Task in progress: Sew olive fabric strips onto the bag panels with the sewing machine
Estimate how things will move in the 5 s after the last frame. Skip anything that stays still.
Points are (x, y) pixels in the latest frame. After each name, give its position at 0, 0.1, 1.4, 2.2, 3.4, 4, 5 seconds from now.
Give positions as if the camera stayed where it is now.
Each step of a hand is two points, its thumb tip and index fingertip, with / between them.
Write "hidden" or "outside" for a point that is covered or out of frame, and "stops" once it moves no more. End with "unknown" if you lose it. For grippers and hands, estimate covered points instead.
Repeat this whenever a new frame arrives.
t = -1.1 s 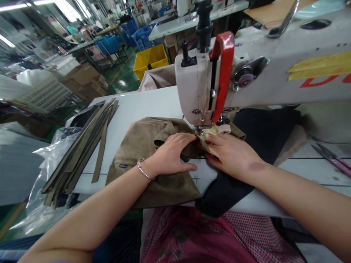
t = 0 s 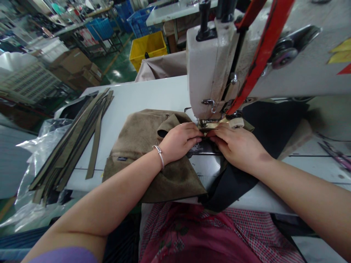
olive bag panel with black lining and sewn-on strip: (189, 150) (189, 150) (190, 149) (191, 144) (191, 146) (193, 144) (192, 141)
left hand: (201, 139)/(206, 138) (201, 139)/(206, 138) (199, 138)/(199, 138) (195, 141)/(200, 127) (210, 132)/(198, 140) (207, 148)/(204, 145) (200, 143)/(204, 140)
right hand: (215, 137)/(209, 137) (214, 138)/(209, 137) (208, 144)/(208, 146) (211, 153)/(207, 154) (217, 158)/(205, 152) (217, 157)/(207, 154) (216, 149)/(206, 142)

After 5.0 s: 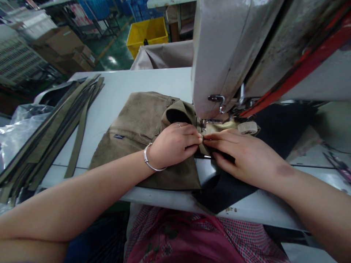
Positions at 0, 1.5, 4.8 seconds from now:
olive bag panel with black lining and sewn-on strip: (189, 142) (190, 141) (185, 176)
left hand: (198, 145)/(203, 142) (183, 142)/(200, 139) (182, 128)/(185, 128)
right hand: (216, 153)/(204, 144) (207, 147)/(206, 138) (220, 137)/(212, 135)

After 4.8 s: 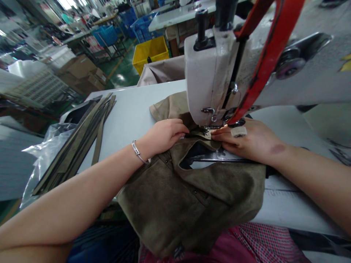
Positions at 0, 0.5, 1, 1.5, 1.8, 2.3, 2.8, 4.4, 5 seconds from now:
olive bag panel with black lining and sewn-on strip: (192, 179) (194, 183) (197, 182) (195, 181) (195, 181) (195, 179) (194, 178) (244, 183) (241, 176)
left hand: (186, 134)/(189, 134) (196, 143)/(202, 138) (196, 144)/(206, 141) (198, 143)/(206, 141) (198, 143)/(206, 140) (199, 140)/(206, 139) (199, 138)/(205, 138) (191, 192)/(191, 188) (210, 162)/(214, 150)
right hand: (222, 140)/(214, 139) (223, 141)/(214, 139) (222, 141)/(213, 139) (222, 141)/(212, 139) (222, 138)/(211, 136) (222, 137)/(210, 136) (221, 136)/(208, 133) outside (333, 192)/(318, 162)

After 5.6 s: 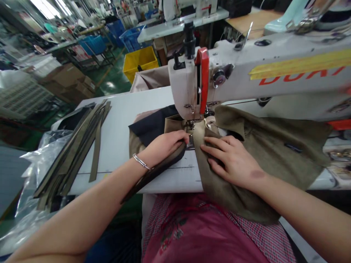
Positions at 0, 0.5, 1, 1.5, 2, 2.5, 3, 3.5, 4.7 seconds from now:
olive bag panel with black lining and sewn-on strip: (219, 153) (216, 152) (214, 152) (213, 148) (212, 145) (211, 144) (211, 148) (212, 148) (211, 145)
left hand: (184, 143)/(188, 145) (188, 142)/(191, 141) (194, 152)/(197, 150) (193, 145)/(196, 142) (194, 138)/(194, 136) (161, 177)/(170, 172) (196, 210)/(201, 161) (198, 172)/(206, 163) (195, 180)/(202, 171)
right hand: (211, 160)/(202, 148) (209, 161)/(199, 150) (209, 161)/(198, 150) (207, 154)/(197, 143) (205, 146)/(196, 136) (199, 158)/(190, 150) (214, 164)/(202, 161) (221, 118)/(222, 114) (242, 192)/(217, 183)

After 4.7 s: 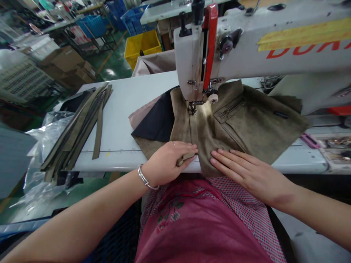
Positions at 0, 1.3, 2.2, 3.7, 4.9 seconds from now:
olive bag panel with black lining and sewn-on strip: (211, 128) (232, 136) (216, 132) (210, 131) (208, 124)
left hand: (194, 159)/(201, 153) (218, 147)/(224, 133) (202, 194)/(205, 152) (197, 149)/(194, 150) (193, 168)/(201, 146)
right hand: (238, 174)/(215, 164) outside (220, 174)/(211, 151) (224, 180)/(211, 170) (214, 155)/(206, 143)

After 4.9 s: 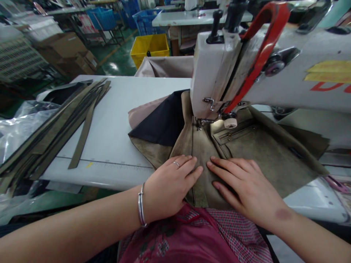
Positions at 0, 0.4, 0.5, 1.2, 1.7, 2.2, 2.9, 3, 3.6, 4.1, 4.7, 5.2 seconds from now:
olive bag panel with black lining and sewn-on strip: (214, 145) (213, 144) (212, 142) (215, 146) (215, 145) (214, 145) (213, 144) (214, 143) (214, 133) (211, 129) stops
left hand: (192, 196)/(204, 170) (187, 195)/(202, 174) (184, 197)/(201, 183) (190, 193)/(201, 180) (192, 196)/(204, 184) (191, 191)/(200, 178) (197, 193)/(205, 177) (197, 190)/(205, 173) (196, 169)/(204, 157) (198, 154)/(204, 144) (197, 150)/(202, 139) (198, 152)/(202, 151)
right hand: (218, 183)/(209, 167) (215, 204)/(207, 182) (218, 210)/(207, 190) (213, 209)/(205, 199) (213, 214)/(207, 212) (210, 210)/(201, 199) (213, 204)/(207, 206) (212, 200)/(209, 204) (208, 178)/(208, 182) (207, 159)/(206, 163) (208, 154)/(204, 155) (209, 156)/(205, 156)

